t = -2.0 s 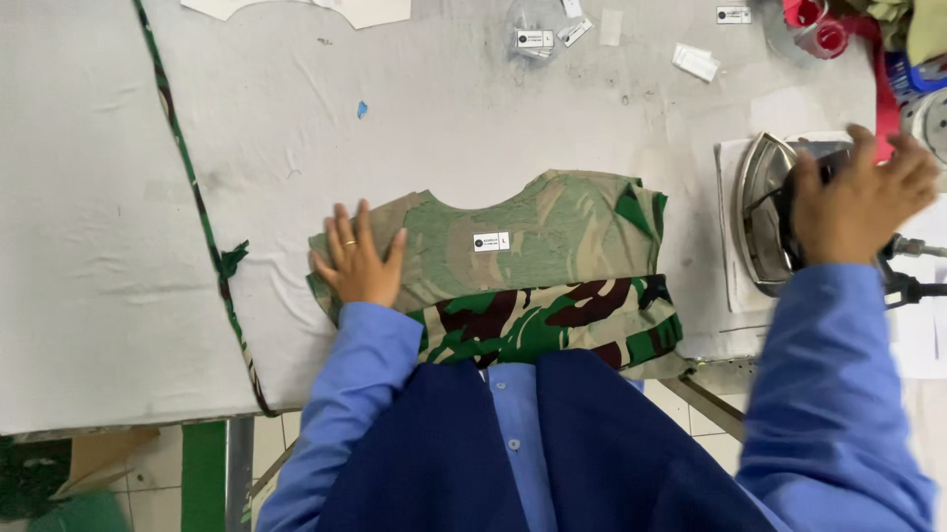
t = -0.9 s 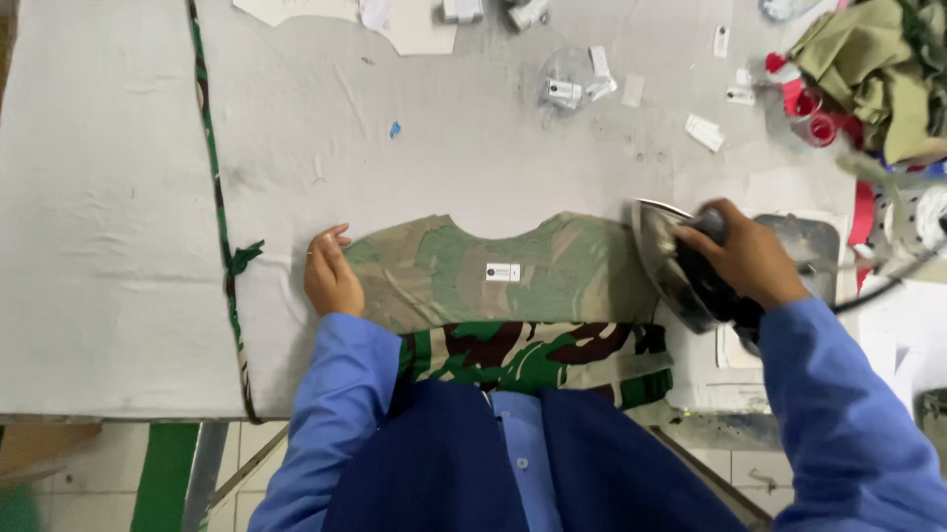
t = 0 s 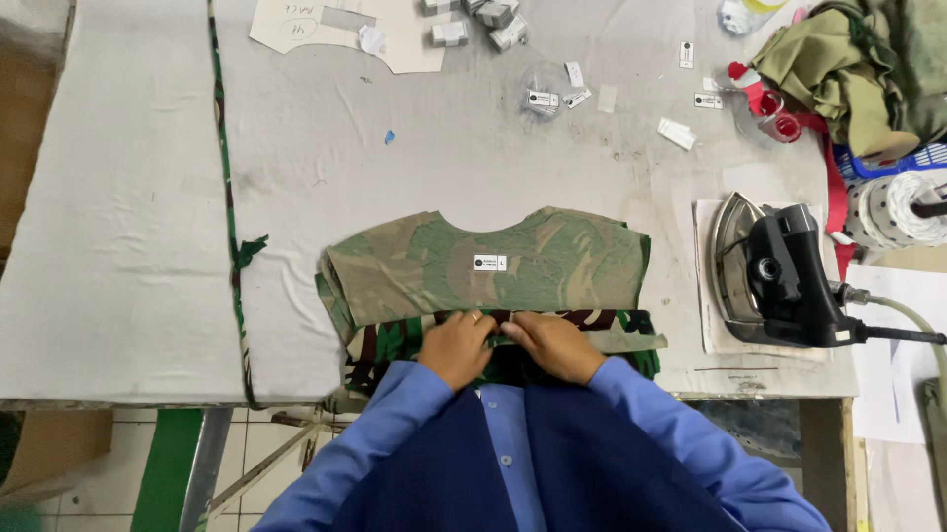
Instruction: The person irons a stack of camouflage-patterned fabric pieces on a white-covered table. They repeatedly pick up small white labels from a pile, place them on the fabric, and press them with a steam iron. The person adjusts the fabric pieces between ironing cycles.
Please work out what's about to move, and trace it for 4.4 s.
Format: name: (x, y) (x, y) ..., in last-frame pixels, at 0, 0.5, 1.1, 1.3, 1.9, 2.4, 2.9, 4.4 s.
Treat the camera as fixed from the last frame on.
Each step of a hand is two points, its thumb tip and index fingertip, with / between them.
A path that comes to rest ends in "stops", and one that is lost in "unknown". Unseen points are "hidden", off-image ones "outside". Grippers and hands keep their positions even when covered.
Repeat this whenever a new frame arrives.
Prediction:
camouflage fabric piece: (506, 337) (496, 270) (496, 276) (497, 274) (492, 274) (489, 270) stops
left hand: (490, 350)/(487, 331) (398, 231)/(391, 237) (399, 227)/(393, 228) (395, 226)/(388, 225) (396, 227)/(375, 229) (557, 278)/(568, 246) (503, 297)/(503, 252) (470, 264)/(424, 223)
right hand: (504, 341)/(520, 337) (595, 223)/(604, 221) (592, 239)/(606, 226) (593, 234)/(593, 229) (579, 227)/(576, 219) (588, 261)/(597, 243) (566, 211)/(567, 191) (504, 268)/(536, 251)

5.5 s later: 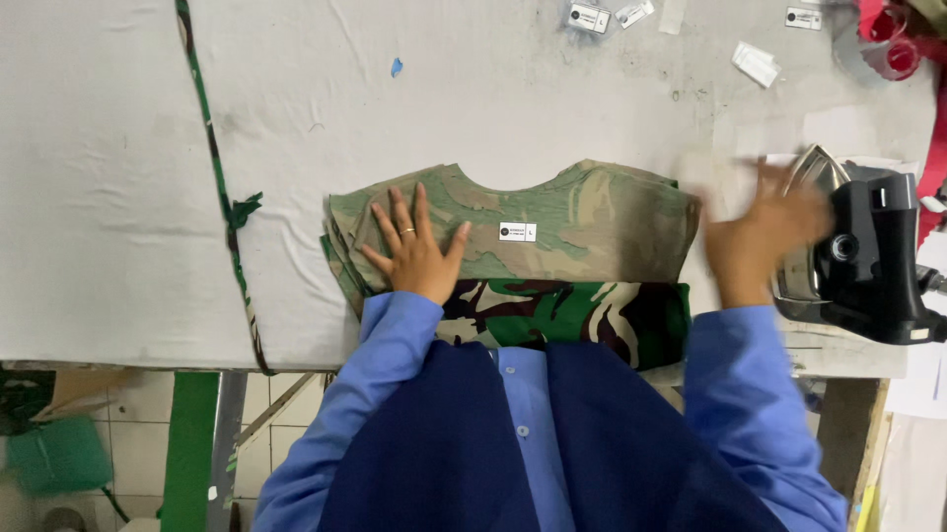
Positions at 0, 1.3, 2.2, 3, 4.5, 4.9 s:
black steam iron: (854, 251) (830, 243) (859, 254) stops
camouflage fabric piece: (536, 313) (536, 313) (519, 322) (522, 241) (512, 238) (512, 238)
left hand: (464, 225)/(415, 186) (377, 216)/(364, 219) (484, 309)/(487, 294) (422, 196)/(403, 194) (465, 221)/(450, 175) (464, 220)/(447, 173)
right hand: (721, 181)/(754, 176) (833, 177)/(864, 187) (534, 323)/(555, 317) (634, 197)/(653, 198) (620, 106)/(637, 84) (587, 26)/(589, 16)

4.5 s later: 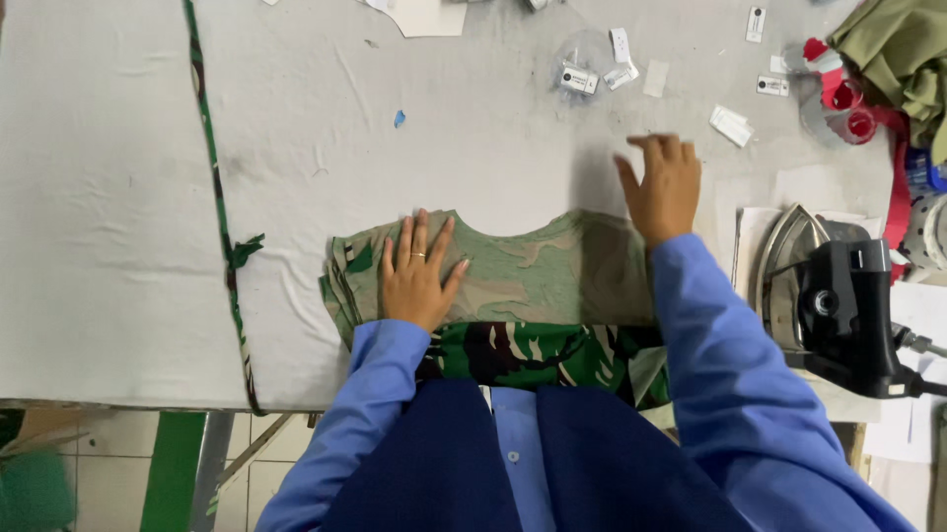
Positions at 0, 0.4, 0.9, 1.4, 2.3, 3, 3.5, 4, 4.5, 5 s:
black steam iron: (832, 303) (832, 303) (832, 303) (832, 303) (832, 303) (832, 303) (832, 303) (835, 298) (487, 282) (814, 301)
small white label: hidden hidden (598, 67) (591, 66) (524, 282) (511, 278) stops
left hand: (465, 265)/(452, 221) (464, 263)/(449, 219) (466, 263)/(451, 219) (466, 265)/(450, 220) (464, 265)/(430, 225) (495, 291)/(434, 231) (497, 285)/(437, 229) (395, 236)/(378, 220) (334, 243)/(340, 226) (351, 234)/(338, 216)
right hand: (612, 162)/(628, 143) (581, 85)/(583, 76) (591, 82)/(600, 59) (585, 70)/(596, 64) (541, 296)/(541, 270) (531, 284)/(562, 258) (531, 285)/(562, 261) (834, 251)/(872, 237) (440, 314)/(434, 274) (808, 246)/(844, 230)

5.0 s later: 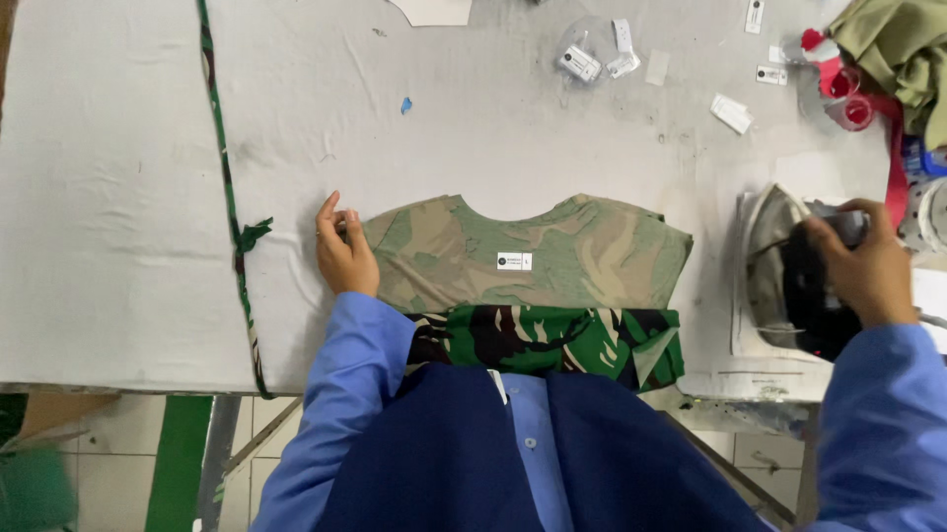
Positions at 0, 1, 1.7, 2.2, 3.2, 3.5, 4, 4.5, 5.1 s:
black steam iron: (806, 276) (828, 282) stops
camouflage fabric piece: (525, 340) (544, 361) (547, 273) (518, 268) (504, 260) stops
small white label: hidden hidden hidden hidden hidden (584, 62) (512, 269) (508, 256) (509, 258)
left hand: (349, 214)/(336, 197) (582, 351)/(581, 332) (448, 266)/(450, 252) (414, 226)/(397, 220) (423, 226)/(386, 192) (422, 229)/(386, 194) (490, 302)/(479, 295) (487, 264)/(441, 211) (464, 253)/(430, 216)
right hand: (800, 221)/(835, 206) (646, 328)/(649, 320) (648, 245)/(663, 231) (626, 231)/(636, 219) (575, 66)/(576, 56) (575, 80)/(584, 66) (523, 274)/(553, 259) (517, 264)/(553, 250) (646, 236)/(686, 218)

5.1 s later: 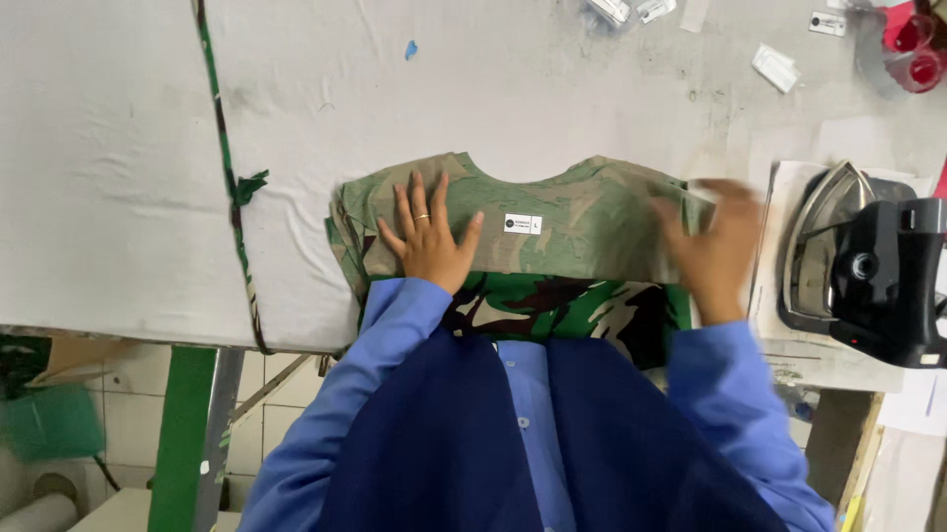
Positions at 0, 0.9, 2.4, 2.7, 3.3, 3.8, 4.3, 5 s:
black steam iron: (869, 267) (484, 225) (871, 250) stops
camouflage fabric piece: (533, 307) (533, 307) (527, 275) (525, 224) stops
left hand: (476, 216)/(441, 175) (330, 191)/(338, 173) (418, 253)/(418, 248) (410, 181)/(403, 178) (411, 175)/(380, 155) (493, 225)/(479, 171) stops
right hand: (673, 205)/(720, 186) (447, 256)/(471, 213) (638, 281)/(639, 268) (656, 189)/(653, 180) (633, 160)/(652, 147) (611, 3)/outside (606, 17)/outside (606, 22)/outside

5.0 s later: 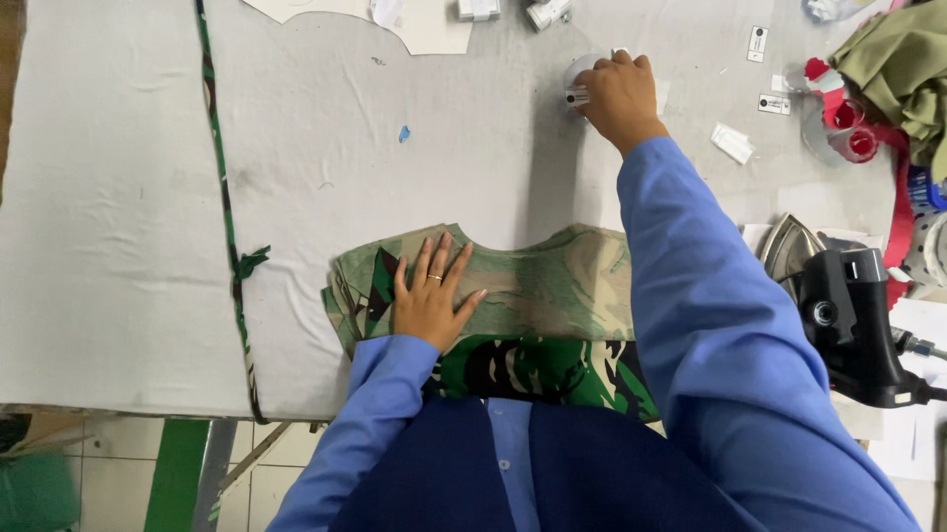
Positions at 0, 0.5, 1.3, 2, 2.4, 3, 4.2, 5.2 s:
black steam iron: (834, 315) (834, 315) (834, 315) (834, 315) (834, 315) (808, 303) (833, 313) (845, 330)
camouflage fabric piece: (525, 369) (525, 369) (525, 369) (525, 369) (525, 369) (525, 369) (525, 369) (516, 293)
small white label: (579, 98) (585, 74) (508, 288) (514, 288) (513, 289) (516, 290) (516, 290) hidden
left hand: (483, 293)/(469, 245) (483, 293)/(469, 245) (474, 287)/(436, 245) (497, 292)/(443, 242) (496, 292)/(448, 242) (386, 250)/(376, 235) (359, 261)/(351, 249) (401, 255)/(399, 249)
right hand: (580, 107)/(579, 85) (575, 88)/(592, 66) (527, 295)/(566, 276) (531, 295)/(570, 278) (532, 294)/(569, 277) (793, 258)/(835, 247) (812, 272)/(882, 239) (634, 268)/(651, 255)

